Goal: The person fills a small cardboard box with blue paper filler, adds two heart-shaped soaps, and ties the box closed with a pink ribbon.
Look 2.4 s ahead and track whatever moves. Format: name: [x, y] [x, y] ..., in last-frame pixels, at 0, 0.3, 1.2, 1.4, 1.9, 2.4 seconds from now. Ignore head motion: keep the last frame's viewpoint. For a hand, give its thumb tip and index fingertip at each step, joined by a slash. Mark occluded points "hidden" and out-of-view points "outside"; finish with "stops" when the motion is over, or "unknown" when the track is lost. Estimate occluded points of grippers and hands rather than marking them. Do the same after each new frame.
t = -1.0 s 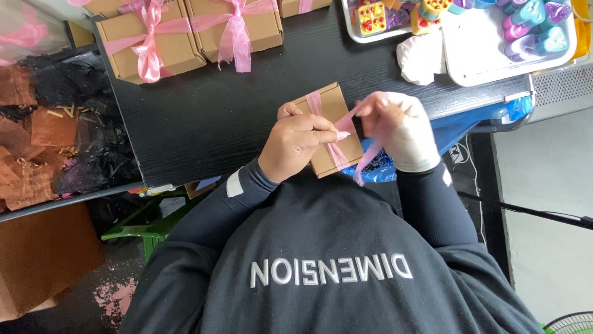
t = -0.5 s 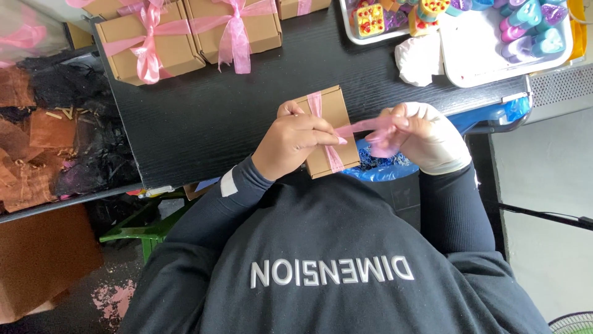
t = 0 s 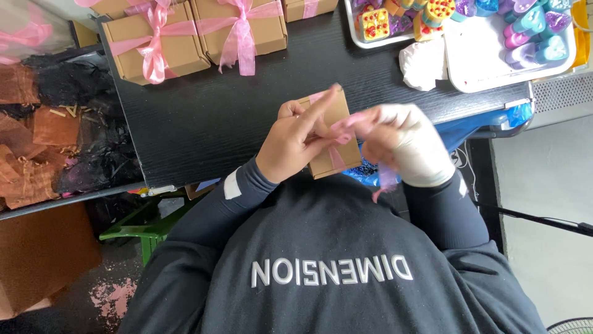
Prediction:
pink ribbon: [344, 133] [328, 138] [333, 138] [334, 140] [332, 140] [338, 137]
left hand: [336, 141]/[335, 101] [332, 135]/[337, 114] [331, 138]/[334, 141] [332, 144]/[335, 145] [332, 139]/[332, 135] [329, 141]/[316, 125]
right hand: [365, 122]/[352, 128] [319, 180]/[325, 175] [344, 139]/[343, 136] [343, 141]/[345, 138] [338, 146]/[351, 129] [347, 140]/[354, 140]

